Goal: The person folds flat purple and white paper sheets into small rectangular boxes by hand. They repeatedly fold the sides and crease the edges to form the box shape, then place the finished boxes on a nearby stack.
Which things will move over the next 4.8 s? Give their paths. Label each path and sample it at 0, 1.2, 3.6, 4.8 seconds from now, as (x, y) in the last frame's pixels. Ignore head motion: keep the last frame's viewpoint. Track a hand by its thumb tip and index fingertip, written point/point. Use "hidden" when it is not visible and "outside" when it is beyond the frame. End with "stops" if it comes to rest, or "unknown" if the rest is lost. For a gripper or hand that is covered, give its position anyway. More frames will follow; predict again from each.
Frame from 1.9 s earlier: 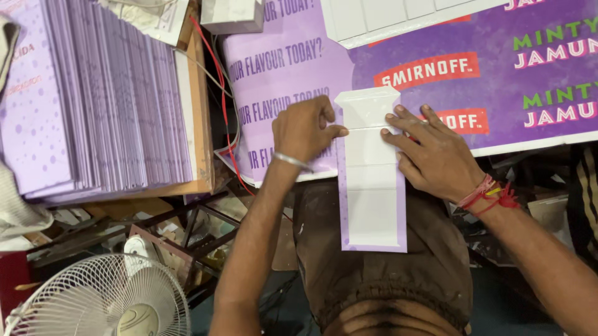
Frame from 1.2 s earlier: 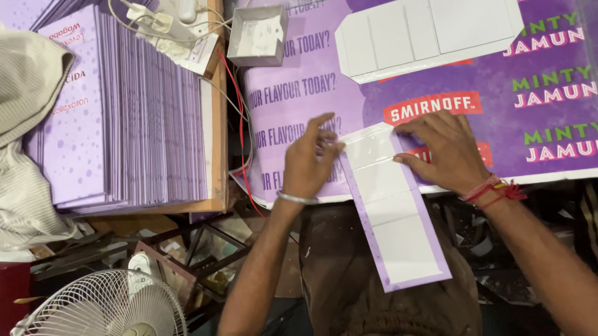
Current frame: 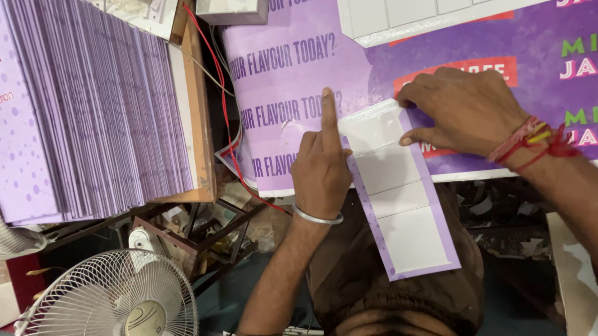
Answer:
purple and white paper sheet: (399, 189) (401, 235) hidden hidden
purple and white paper sheet: (430, 12) (430, 12) (430, 12) (471, 196)
left hand: (340, 150)/(324, 92) (352, 169)/(348, 135) (382, 118)/(372, 106) (373, 129)/(368, 122)
right hand: (404, 145)/(411, 102) (400, 167)/(397, 129) unknown

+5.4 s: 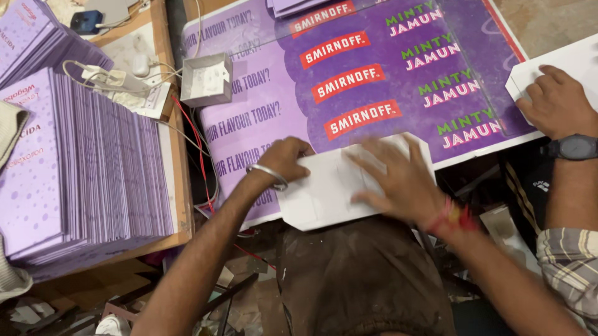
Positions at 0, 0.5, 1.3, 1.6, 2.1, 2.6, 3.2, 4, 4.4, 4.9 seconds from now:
purple and white paper sheet: (355, 183) (348, 176) (336, 171) (337, 172) (335, 175) (334, 183) (349, 188) (348, 156) (346, 160) (335, 158)
left hand: (306, 177)/(310, 161) (301, 170)/(302, 155) (295, 168)/(295, 151) (316, 182)/(294, 158) (334, 183)/(285, 151) (320, 191)/(278, 165) (277, 211)/(272, 213) (301, 212)/(293, 194) (303, 164)/(304, 141) (313, 166)/(300, 143)
right hand: (353, 207)/(348, 156) (358, 165)/(355, 136) (354, 164)/(351, 145) (355, 159)/(347, 145) (352, 162)/(352, 154) (357, 170)/(350, 158) (349, 195)/(342, 151) (396, 135)/(397, 91) (369, 162)/(356, 121) (358, 156)/(352, 134)

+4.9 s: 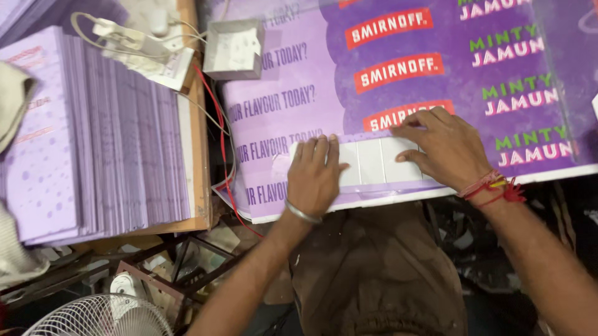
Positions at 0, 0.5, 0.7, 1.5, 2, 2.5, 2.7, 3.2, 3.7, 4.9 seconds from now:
purple and white paper sheet: (374, 161) (374, 162) (373, 165) (376, 169) (379, 178) (361, 227) (355, 215) (354, 205) stops
left hand: (347, 168)/(336, 140) (387, 171)/(335, 133) (378, 169)/(327, 140) (408, 233)/(360, 179) (390, 235)/(339, 195) (341, 184)/(322, 144) (336, 173)/(315, 129) (341, 161)/(299, 114) (339, 159)/(320, 104) (338, 162)/(326, 107)
right hand: (400, 162)/(397, 136) (396, 155)/(389, 140) (396, 158)/(391, 140) (389, 151)/(393, 134) (399, 164)/(401, 150) (380, 175)/(385, 163) (379, 161)/(391, 147) (381, 158)/(394, 144) (385, 158)/(399, 143) (381, 160)/(408, 149)

